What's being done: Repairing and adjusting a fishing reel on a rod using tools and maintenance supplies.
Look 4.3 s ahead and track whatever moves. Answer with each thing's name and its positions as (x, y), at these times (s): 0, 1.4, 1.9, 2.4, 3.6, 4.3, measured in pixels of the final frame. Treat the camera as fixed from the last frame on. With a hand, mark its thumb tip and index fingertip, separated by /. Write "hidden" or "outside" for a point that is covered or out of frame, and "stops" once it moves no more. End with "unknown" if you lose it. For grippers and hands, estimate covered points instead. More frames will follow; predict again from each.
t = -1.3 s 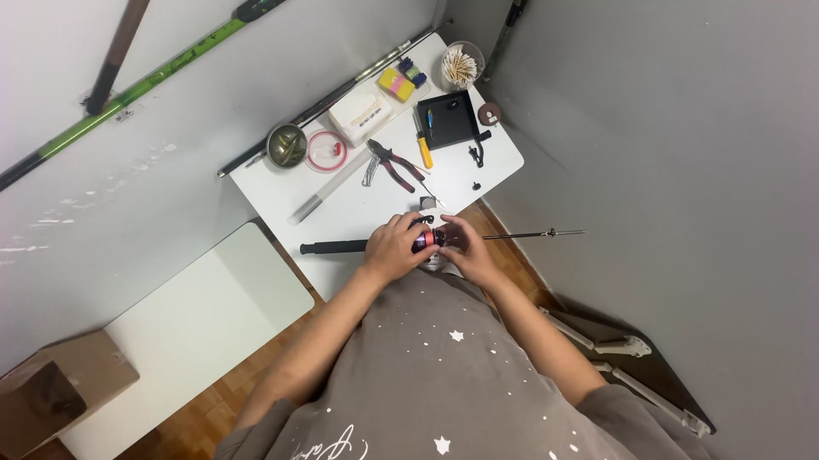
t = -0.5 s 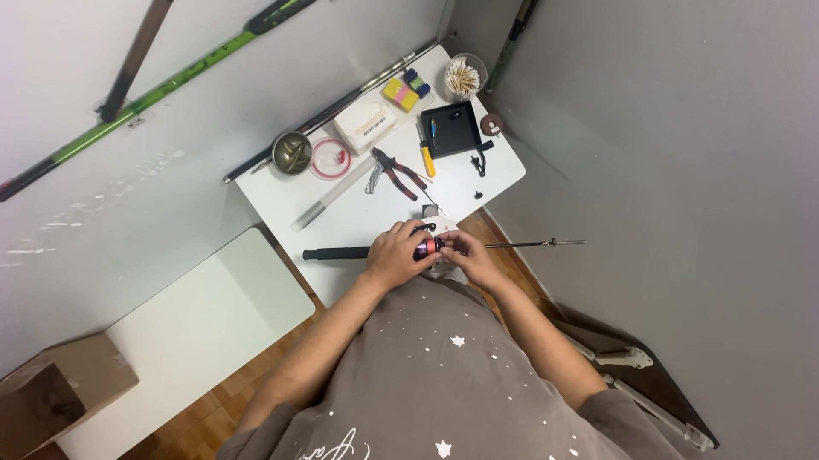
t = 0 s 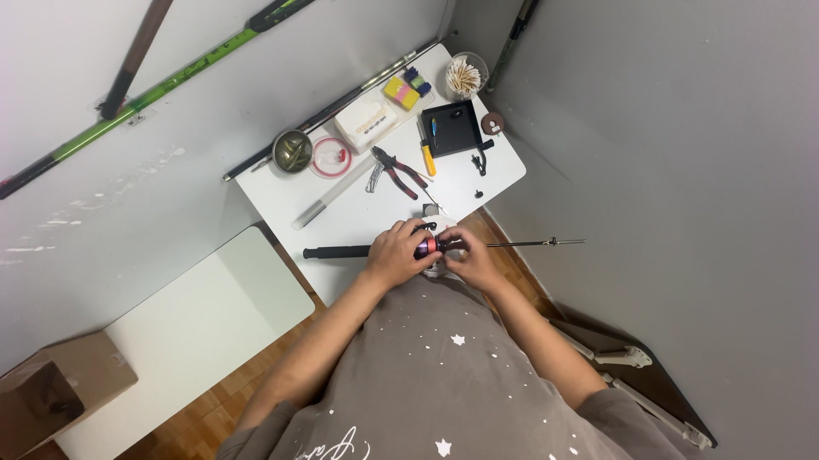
right hand: (444, 260)/(443, 239) (449, 241)/(444, 227) (442, 253)/(441, 238) stops

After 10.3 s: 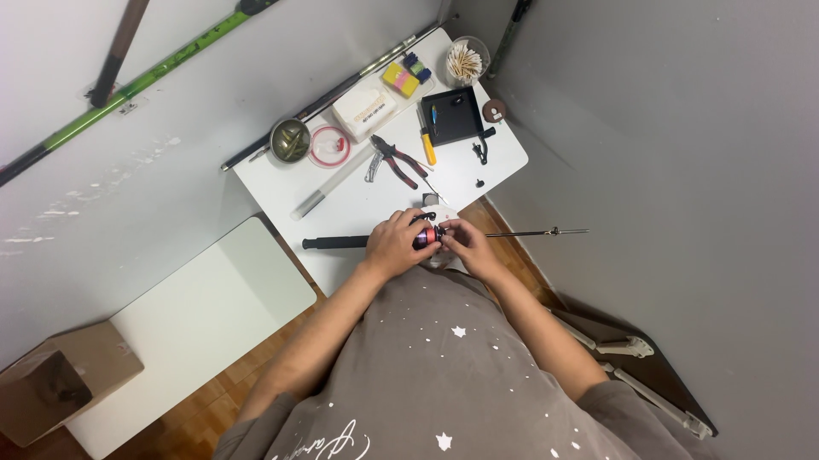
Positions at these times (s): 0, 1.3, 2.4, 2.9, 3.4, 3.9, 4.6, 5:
round black drag knob: (440, 234) (442, 232) (445, 236) (458, 221) (472, 167) (472, 130) (428, 145) (424, 133)
right hand: (444, 239)/(440, 229) (448, 241)/(441, 219) (448, 240)/(442, 227) (466, 223)/(464, 208) (479, 171)/(484, 162) (480, 131)/(483, 122) (435, 143)/(433, 142) (429, 144)/(428, 130)

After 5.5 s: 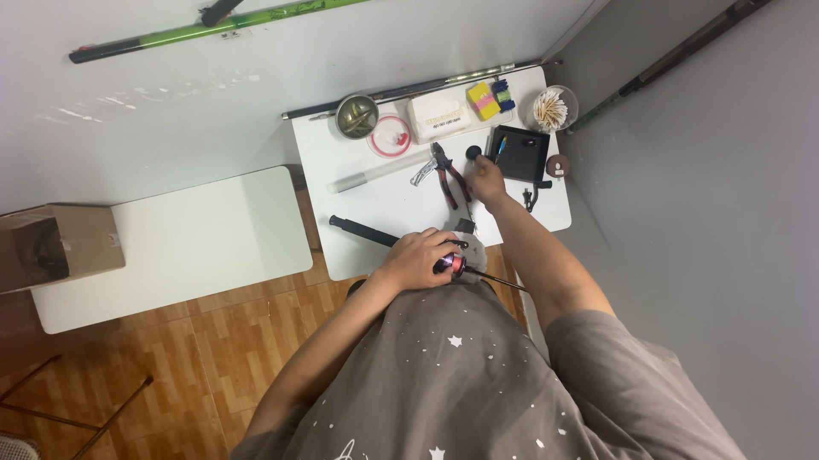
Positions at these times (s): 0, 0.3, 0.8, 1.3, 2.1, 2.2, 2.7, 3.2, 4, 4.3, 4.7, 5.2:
red and purple reel spool: (453, 263) (453, 263) (454, 263) (453, 264) (456, 260) (459, 260) (460, 256) (470, 261) (471, 246) (429, 220) (406, 213) (402, 204)
round black drag knob: (473, 153) (472, 152) (475, 151) (405, 180) stops
left hand: (449, 272)/(454, 254) (450, 272)/(454, 253) (452, 270)/(455, 252) (452, 270)/(454, 253) (453, 270)/(458, 252) (454, 269)/(460, 250) (459, 267)/(461, 242) (445, 269)/(456, 243) (463, 263)/(466, 232) (422, 237)/(423, 205) (413, 233)/(409, 193) (394, 206)/(399, 185)
right hand: (465, 176)/(475, 156) (469, 174)/(475, 153) (470, 172)/(467, 158) (430, 199)/(408, 186) (479, 213)/(475, 203) (487, 228)/(483, 216) (464, 270)/(469, 249) (473, 275)/(479, 256) (474, 263)/(487, 232) (466, 267)/(469, 256) (450, 268)/(451, 259) (477, 273)/(476, 268)

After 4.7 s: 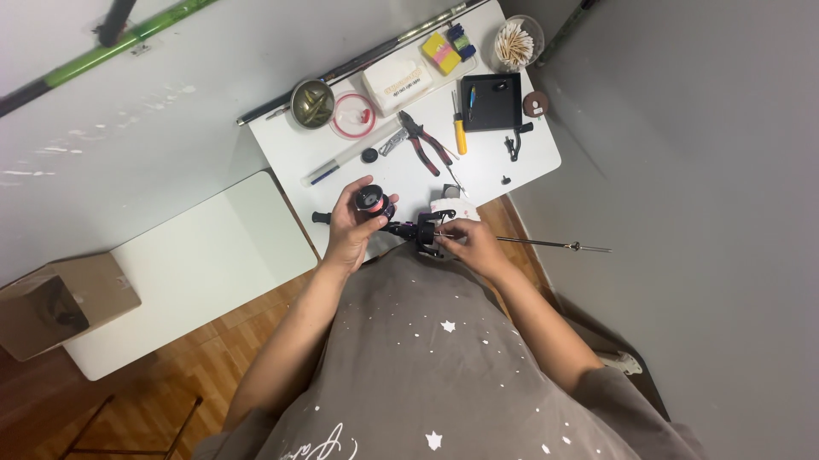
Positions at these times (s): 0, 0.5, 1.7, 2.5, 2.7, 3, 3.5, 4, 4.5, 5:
red and purple reel spool: (372, 202) (369, 192) hidden (350, 188) stops
left hand: (385, 220)/(372, 179) (362, 196)/(363, 173) (390, 190)/(382, 171) (361, 174)/(359, 172) (323, 165)/(321, 163) (321, 166)/(319, 166) (321, 170)/(321, 168) (318, 172)/(319, 171) (362, 213)/(359, 206) (325, 279)/(322, 275)
right hand: (439, 240)/(438, 231) (468, 238)/(466, 233) (472, 225)/(467, 219) (462, 214)/(453, 200) (473, 218)/(473, 192) (473, 232)/(480, 203) (469, 239)/(478, 208) (465, 239)/(472, 208) (489, 189)/(486, 174) (499, 76)/(499, 63)

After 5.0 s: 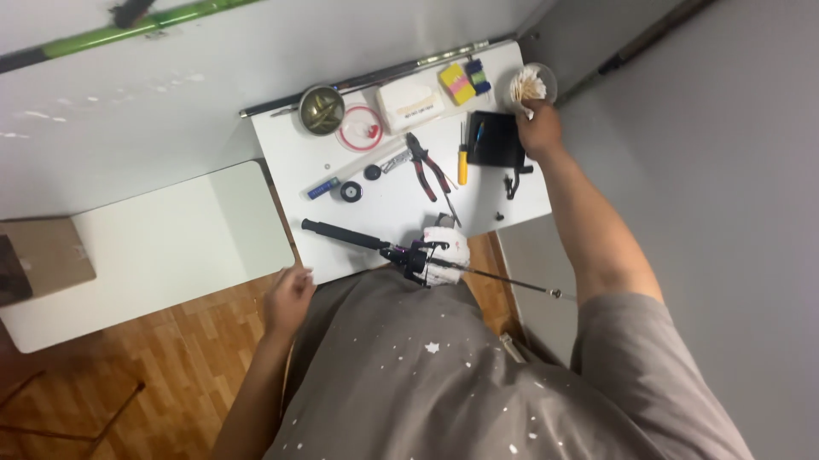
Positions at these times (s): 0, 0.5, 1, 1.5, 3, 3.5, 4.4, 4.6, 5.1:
cotton swab: hidden hidden hidden hidden hidden hidden (555, 70) (549, 129) (512, 247)
left hand: (311, 279)/(308, 273) (292, 316)/(287, 314) (311, 264)/(310, 257) (428, 252)/(440, 242) (432, 251)/(443, 241) (428, 251)/(441, 241) stops
right hand: (521, 112)/(524, 100) (514, 88)/(511, 82) (518, 83)/(520, 70) (515, 89)/(513, 86) (509, 102)/(519, 97) (498, 101)/(515, 92) (555, 70)/(561, 62) (556, 124)/(577, 117) (516, 252)/(523, 252)

